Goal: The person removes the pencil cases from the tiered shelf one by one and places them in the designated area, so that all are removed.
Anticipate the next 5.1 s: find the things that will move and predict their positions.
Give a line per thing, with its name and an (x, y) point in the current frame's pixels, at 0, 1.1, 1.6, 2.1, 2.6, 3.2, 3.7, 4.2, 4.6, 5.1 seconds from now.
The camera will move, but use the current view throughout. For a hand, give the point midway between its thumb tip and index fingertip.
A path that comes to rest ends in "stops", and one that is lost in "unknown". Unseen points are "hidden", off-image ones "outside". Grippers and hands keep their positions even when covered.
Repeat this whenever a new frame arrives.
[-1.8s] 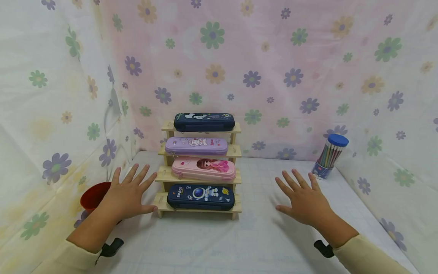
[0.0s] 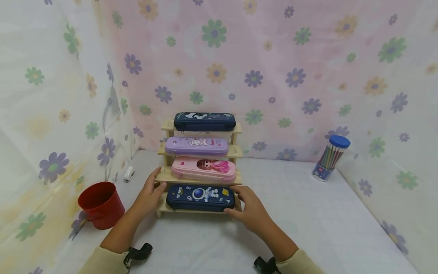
navy astronaut pencil case: (201, 196) (200, 196) (203, 198) (206, 199) (210, 201) (218, 204) (228, 205) (239, 204) (251, 201) (263, 203)
right hand: (229, 199) (229, 198) (230, 201) (233, 200) (237, 200) (245, 202) (256, 202) (267, 202) (279, 201) (291, 202)

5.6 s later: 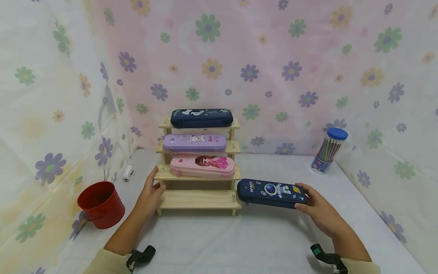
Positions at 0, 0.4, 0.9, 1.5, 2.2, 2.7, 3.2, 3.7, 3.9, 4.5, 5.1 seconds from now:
navy astronaut pencil case: (272, 193) (274, 186) (273, 174) (268, 171) (269, 166) stops
right hand: (299, 193) (299, 187) (296, 176) (291, 171) (292, 167) (295, 166) (283, 160) (255, 163) (247, 164) (226, 165) (222, 164)

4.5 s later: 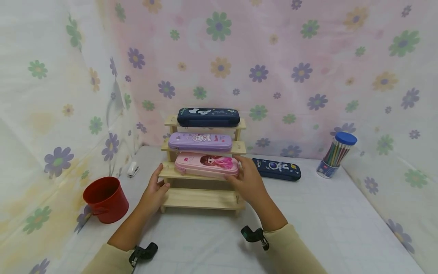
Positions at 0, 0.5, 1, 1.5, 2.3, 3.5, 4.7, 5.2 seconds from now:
pink princess pencil case: (207, 164) (206, 164) (206, 164) (209, 165) (216, 166) (237, 171) (267, 171) (276, 172)
right hand: (231, 165) (227, 164) (228, 165) (231, 166) (237, 166) (259, 173) (290, 174) (300, 174)

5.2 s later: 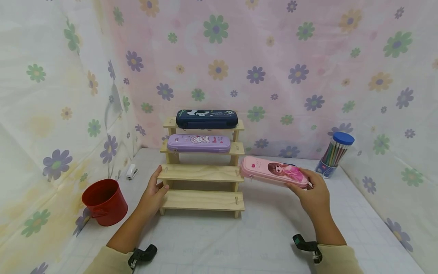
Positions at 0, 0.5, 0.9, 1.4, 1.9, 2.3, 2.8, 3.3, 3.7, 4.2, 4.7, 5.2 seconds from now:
pink princess pencil case: (274, 172) (279, 171) (280, 178) (276, 185) stops
right hand: (298, 174) (303, 175) (302, 181) (298, 185) (298, 187) (298, 186) (299, 188) (304, 185) (291, 181) (261, 183) (242, 169) (233, 152)

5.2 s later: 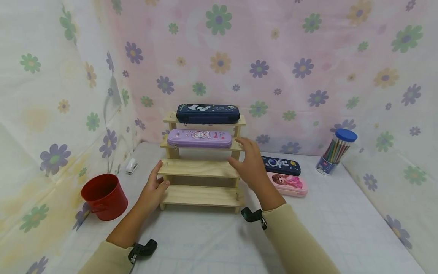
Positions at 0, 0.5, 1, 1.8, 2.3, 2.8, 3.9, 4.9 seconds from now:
purple cartoon pencil case: (200, 138) (200, 138) (199, 137) (200, 138) (202, 143) (206, 150) (228, 166) (254, 171)
right hand: (235, 148) (221, 139) (217, 136) (218, 140) (222, 144) (228, 150) (248, 165) (274, 173)

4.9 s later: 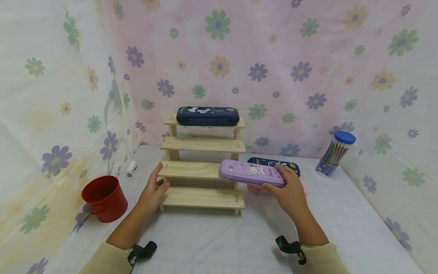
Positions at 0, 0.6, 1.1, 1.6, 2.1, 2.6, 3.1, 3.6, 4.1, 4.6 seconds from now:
purple cartoon pencil case: (253, 173) (277, 176) (284, 187) (281, 199) (281, 202) (280, 201) (278, 200) stops
right hand: (273, 174) (297, 179) (305, 190) (301, 200) (302, 204) (300, 204) (298, 204) (292, 190) (262, 161) (243, 144)

